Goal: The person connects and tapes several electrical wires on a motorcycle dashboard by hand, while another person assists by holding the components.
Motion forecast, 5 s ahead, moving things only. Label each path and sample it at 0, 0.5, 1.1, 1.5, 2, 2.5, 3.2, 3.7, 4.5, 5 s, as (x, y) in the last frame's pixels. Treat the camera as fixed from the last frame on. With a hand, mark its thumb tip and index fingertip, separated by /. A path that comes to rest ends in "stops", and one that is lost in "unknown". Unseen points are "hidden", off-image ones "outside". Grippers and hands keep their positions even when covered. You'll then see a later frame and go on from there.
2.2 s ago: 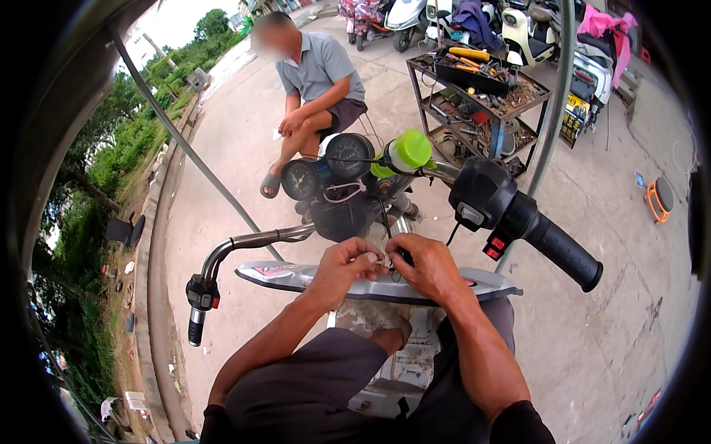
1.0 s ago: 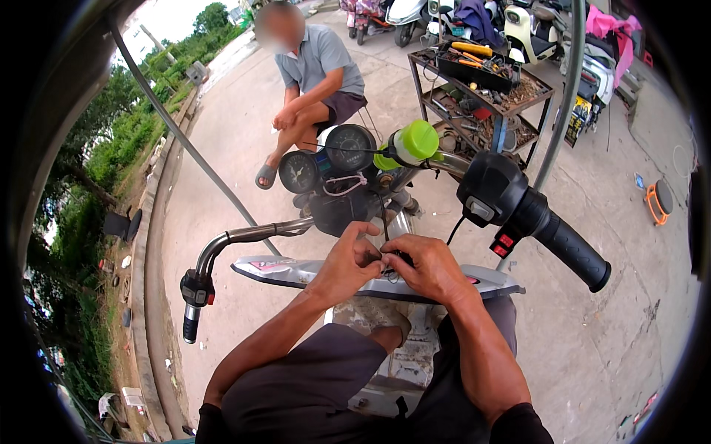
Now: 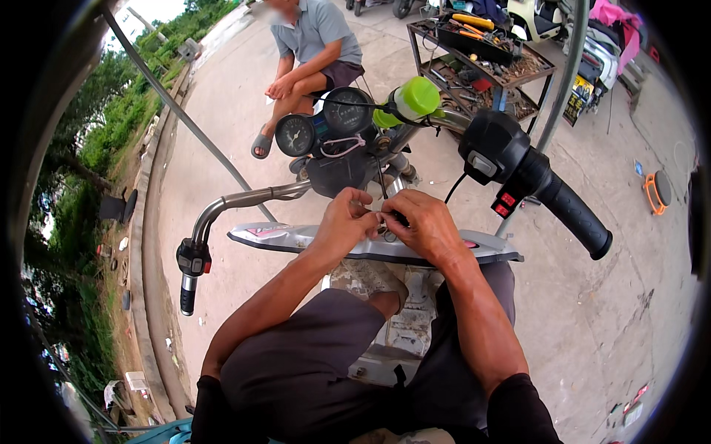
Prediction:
black electrical tape roll: (400, 219) (403, 216) (405, 215) (409, 213) (402, 215) (404, 212) (411, 210) (411, 209) (411, 207) (418, 206)
left hand: (378, 217)/(370, 202) (378, 217)/(377, 214) (383, 228)/(380, 217) (377, 208)/(380, 217) (376, 212)/(373, 211) (380, 213)/(377, 211) (385, 215)/(381, 207) (378, 201)/(382, 208) (381, 211)/(382, 214) (385, 211)/(382, 211)
right hand: (388, 219)/(391, 211) (391, 215)/(393, 208) (390, 214)/(384, 206) (393, 214)/(393, 207) (390, 214)/(391, 208) (392, 212)/(393, 206) (395, 211)/(396, 206) (396, 209)/(397, 204) (394, 207)/(396, 201) (399, 206)/(401, 202)

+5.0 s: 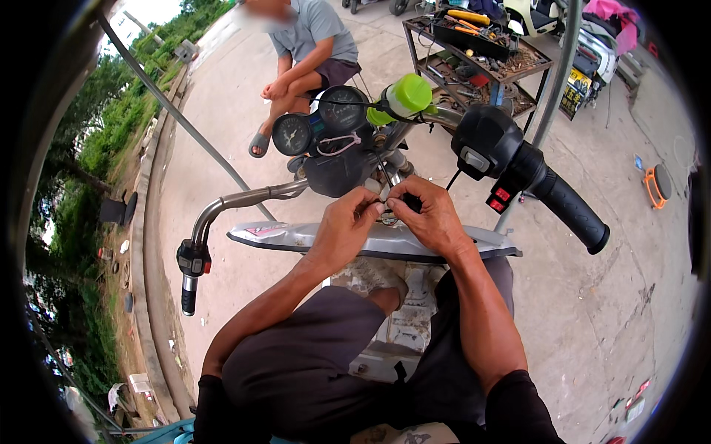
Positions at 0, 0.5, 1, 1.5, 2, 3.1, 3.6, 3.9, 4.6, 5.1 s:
black electrical tape roll: (411, 202) (407, 207) (410, 204) (410, 204) (416, 202) (418, 222) (419, 222) (417, 223) (419, 211) (419, 202)
left hand: (378, 208)/(376, 207) (372, 198)/(373, 201) (381, 211)/(376, 210) (379, 204)/(381, 204) (380, 210)/(380, 214) (390, 221)/(391, 211) (384, 212)/(385, 207) (377, 204)/(378, 193) (387, 214)/(388, 210) (378, 202)/(381, 205)
right hand: (392, 203)/(394, 198) (388, 208)/(387, 201) (390, 204)/(390, 198) (391, 207)/(390, 200) (392, 202)/(388, 183) (405, 203)/(396, 201) (404, 204)/(399, 202) (399, 205)/(395, 205) (395, 206)/(392, 201) (404, 202)/(404, 197)

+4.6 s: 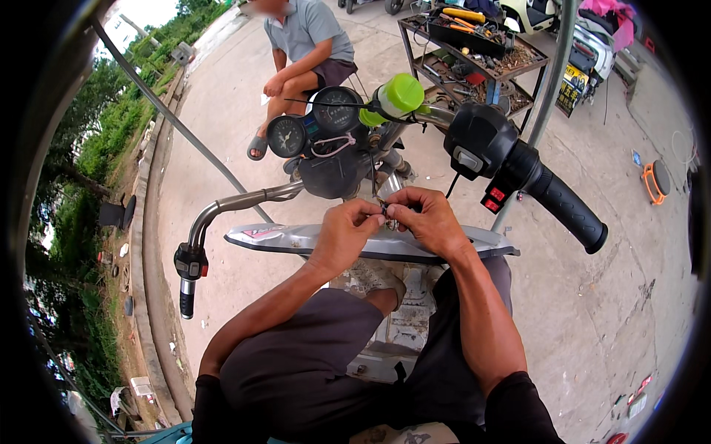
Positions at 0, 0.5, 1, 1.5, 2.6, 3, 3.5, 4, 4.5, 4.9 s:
black electrical tape roll: (412, 214) (413, 206) (416, 204) (397, 212) (371, 196) (376, 195) (367, 199) (371, 199) (398, 212) (392, 220)
bundle of thin electrical wires: (386, 212) (386, 210) (383, 216) (397, 225) hidden hidden hidden (363, 217) (380, 208) (375, 211)
left hand: (381, 218)/(381, 214) (371, 206)/(375, 209) (369, 218)/(369, 213) (385, 224)/(387, 206) (370, 218)/(360, 200) (372, 218)/(364, 202) (352, 213)/(349, 206) (352, 229)/(346, 222) (366, 227)/(363, 211) (371, 225)/(372, 202)
right hand: (389, 210)/(386, 205) (397, 206)/(398, 200) (392, 197)/(399, 193) (406, 205)/(391, 197) (378, 219)/(376, 203) (384, 216)/(382, 202) (375, 222)/(372, 208) (378, 212)/(380, 202) (387, 214)/(391, 204) (381, 222)/(385, 211)

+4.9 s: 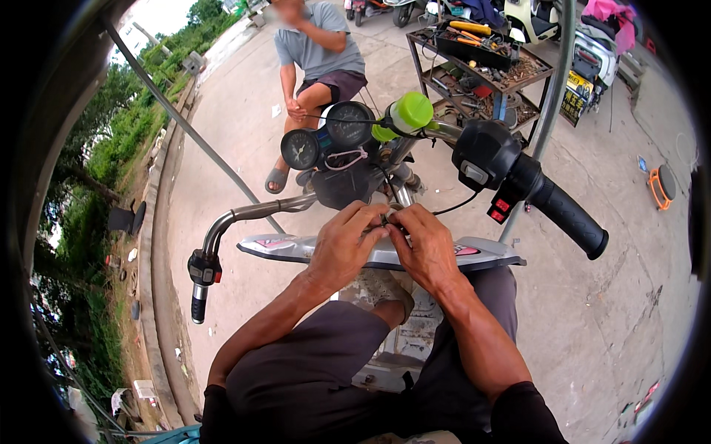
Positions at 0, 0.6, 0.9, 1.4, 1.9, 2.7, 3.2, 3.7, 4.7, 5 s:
black electrical tape roll: (401, 229) (391, 213) (431, 212) (420, 239) (422, 236) (412, 242) (408, 228) (402, 225) (411, 226) (412, 227)
bundle of thin electrical wires: (386, 221) (400, 221) (407, 221) (392, 229) (395, 224) (387, 222) (384, 226) (376, 223) (386, 223) (387, 223)
left hand: (382, 234)/(383, 212) (386, 226)/(382, 221) (366, 214)/(363, 212) (368, 224)/(367, 221) (382, 230)/(370, 217) (378, 225)/(368, 215) (377, 220)/(369, 215) (367, 215)/(356, 208) (375, 219)/(379, 216) (379, 223)/(382, 210)
right hand: (391, 231)/(394, 220) (400, 212)/(398, 216) (413, 207)/(422, 204) (397, 215)/(395, 216) (402, 205)/(395, 205) (392, 217)/(389, 200) (397, 223)/(388, 216) (389, 221)/(386, 214) (397, 221)/(395, 215) (397, 222)/(395, 216)

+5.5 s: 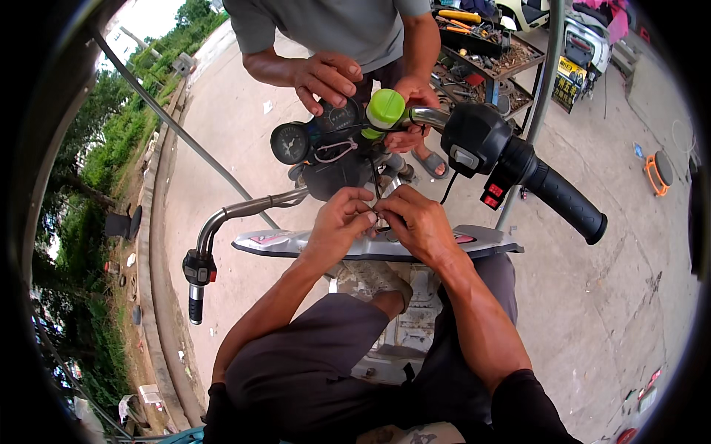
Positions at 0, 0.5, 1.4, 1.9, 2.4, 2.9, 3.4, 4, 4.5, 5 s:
left hand: (372, 217)/(372, 198) (369, 218)/(367, 197) (372, 218)/(372, 215) (368, 212)/(370, 216) (368, 223)/(372, 224) (368, 228)/(368, 216) (370, 219)/(365, 210) (361, 203)/(357, 204) (363, 213)/(363, 205) (366, 215)/(363, 213)

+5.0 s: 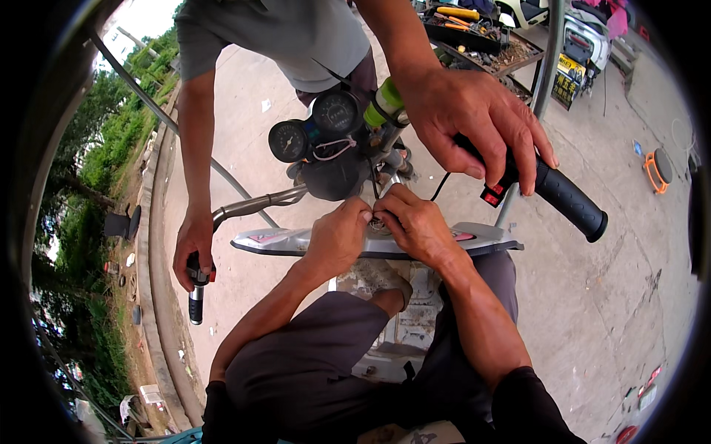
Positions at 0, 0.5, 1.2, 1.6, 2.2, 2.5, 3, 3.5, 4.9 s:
black electrical tape roll: (393, 219) (396, 218) (392, 223) (391, 219) (404, 215) (401, 217) (395, 216) (404, 219) (543, 280)
bundle of thin electrical wires: (374, 220) (373, 219) (366, 220) (367, 220) (380, 218) (375, 215) (371, 217) (378, 217) (418, 223)
left hand: (368, 214)/(365, 213) (372, 225)/(366, 218) (363, 206)/(362, 212) (359, 215)/(357, 211) (375, 215)/(371, 213) (364, 205)/(367, 210) (366, 215)/(365, 211) (372, 213)/(373, 214) (410, 229)/(405, 230)
right hand: (385, 215)/(382, 210) (385, 215)/(382, 210) (377, 220)/(376, 215) (375, 218)/(373, 213) (389, 213)/(386, 208) (386, 214)/(384, 209) (381, 215)/(379, 209) (391, 213)/(387, 207) (566, 243)/(535, 240)

